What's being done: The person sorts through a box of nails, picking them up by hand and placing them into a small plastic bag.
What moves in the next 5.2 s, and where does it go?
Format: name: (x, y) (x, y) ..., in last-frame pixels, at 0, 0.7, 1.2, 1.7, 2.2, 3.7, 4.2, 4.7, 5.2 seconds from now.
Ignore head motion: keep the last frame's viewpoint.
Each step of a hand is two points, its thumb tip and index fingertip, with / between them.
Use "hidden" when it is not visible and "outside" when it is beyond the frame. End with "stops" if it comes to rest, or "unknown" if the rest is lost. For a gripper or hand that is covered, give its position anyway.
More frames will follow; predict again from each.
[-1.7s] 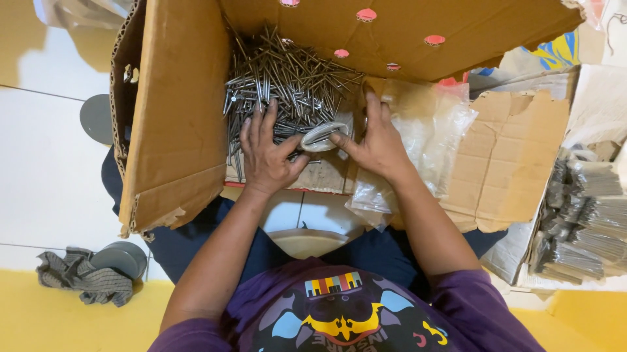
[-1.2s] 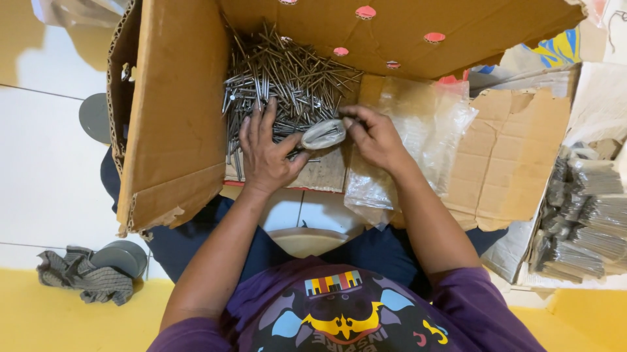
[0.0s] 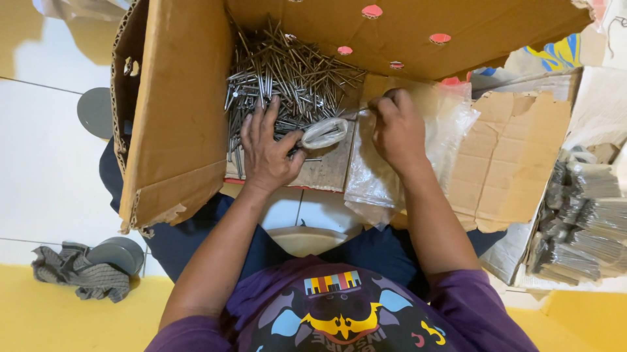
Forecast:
small plastic bag with rolled rim: (324, 134) (323, 134) (323, 134) (322, 134) (321, 134) (320, 138) (315, 139) stops
steel nail: (355, 110) (331, 128) hidden hidden hidden hidden hidden hidden hidden
steel nail: hidden hidden hidden hidden hidden (341, 131) (319, 135) hidden hidden
left hand: (304, 145)/(301, 134) (311, 146)/(302, 135) (310, 144)/(302, 135) (310, 147)/(298, 138) (305, 147)/(301, 149) (301, 150)/(296, 138) stops
right hand: (381, 110)/(373, 107) (344, 131)/(340, 128) (334, 134)/(336, 115) (333, 128)/(336, 117) (337, 132)/(338, 118) (359, 125)/(358, 117) (335, 137)/(328, 125) (305, 115)/(305, 90) (325, 112)/(323, 101)

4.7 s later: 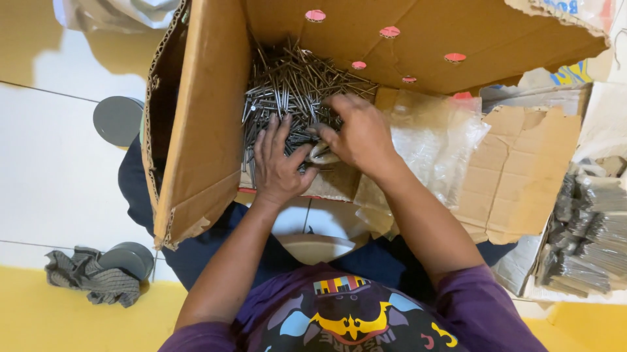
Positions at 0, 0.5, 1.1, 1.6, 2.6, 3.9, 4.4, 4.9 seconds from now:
small plastic bag with rolled rim: (322, 154) (325, 150) (334, 146) (332, 145) (329, 145) stops
steel nail: hidden (332, 108) (360, 113) (358, 131) (331, 145) hidden hidden hidden
steel nail: hidden hidden hidden hidden hidden hidden (355, 101) (332, 139)
right hand: (321, 128)/(322, 104) (340, 125)/(338, 114) (369, 124)/(368, 101) (370, 130)/(377, 113) (339, 147)/(344, 140) (337, 116)/(339, 99) (362, 107)/(362, 99) (345, 137)/(344, 131)

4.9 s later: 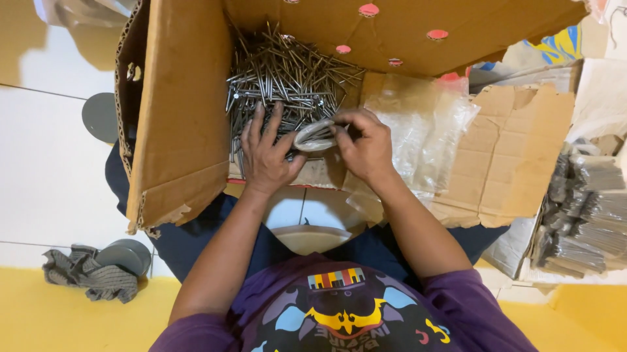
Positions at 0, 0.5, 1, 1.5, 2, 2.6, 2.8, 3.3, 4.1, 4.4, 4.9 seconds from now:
steel nail: hidden hidden hidden (302, 95) (317, 106) (334, 118) (340, 129) (326, 131) hidden hidden hidden
right hand: (334, 126)/(332, 119) (336, 130)/(334, 116) (328, 114)/(329, 100) (311, 110)/(308, 95) (333, 113)/(328, 98) (359, 118)/(352, 114) (358, 125)/(356, 119) (339, 130)/(337, 122) (339, 128)/(337, 119) (335, 129)/(332, 122) (339, 121)/(337, 112)

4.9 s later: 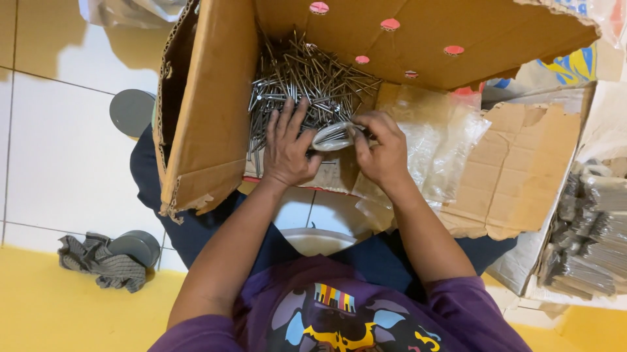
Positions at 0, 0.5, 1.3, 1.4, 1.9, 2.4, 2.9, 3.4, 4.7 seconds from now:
steel nail: hidden hidden hidden hidden hidden (337, 115) (338, 117) (352, 129) (331, 134)
right hand: (354, 128)/(353, 119) (333, 117)/(331, 103) (340, 110)/(340, 105) (340, 110)/(339, 105) (340, 117)/(338, 109) (349, 126)/(349, 117) (354, 126)/(350, 112) (372, 121)/(369, 112) (347, 135)/(341, 124)

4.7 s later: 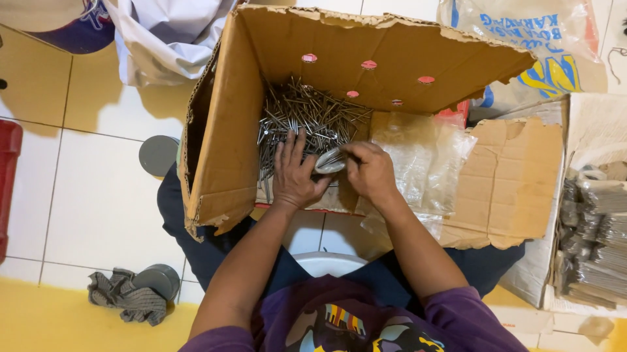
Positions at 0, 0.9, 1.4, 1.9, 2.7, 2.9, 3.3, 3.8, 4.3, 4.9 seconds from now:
steel nail: hidden hidden (353, 161) (350, 161) (356, 157) (342, 159) (336, 160) hidden hidden hidden
right hand: (348, 159)/(341, 149) (343, 134)/(337, 127) (358, 161)/(354, 155) (360, 162)/(356, 154) (361, 155)/(367, 144) (349, 157)/(353, 149) (345, 161)/(345, 151) (336, 138)/(337, 128) (344, 144)/(338, 140) (361, 166)/(360, 157)

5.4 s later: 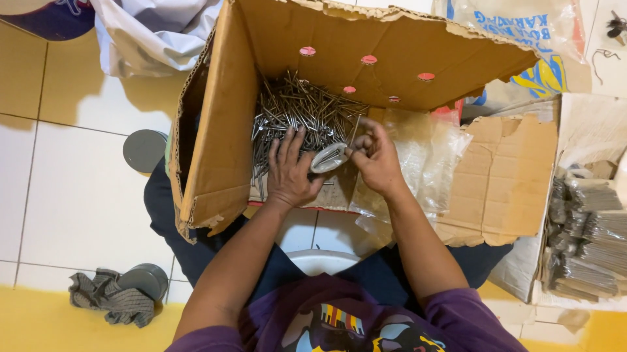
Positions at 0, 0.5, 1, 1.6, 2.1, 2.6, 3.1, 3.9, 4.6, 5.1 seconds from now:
steel nail: (354, 134) (344, 149) (332, 157) hidden hidden hidden hidden hidden hidden hidden
steel nail: hidden hidden hidden hidden hidden hidden hidden hidden (351, 150) (330, 160)
right hand: (348, 152)/(360, 120) (345, 150)/(352, 132) (337, 156)/(340, 142) (332, 162)/(331, 153) (335, 157)/(341, 141) (336, 158)/(342, 150) (332, 159)/(338, 143) (335, 134)/(329, 126) (360, 143)/(357, 138) (345, 156)/(342, 149)

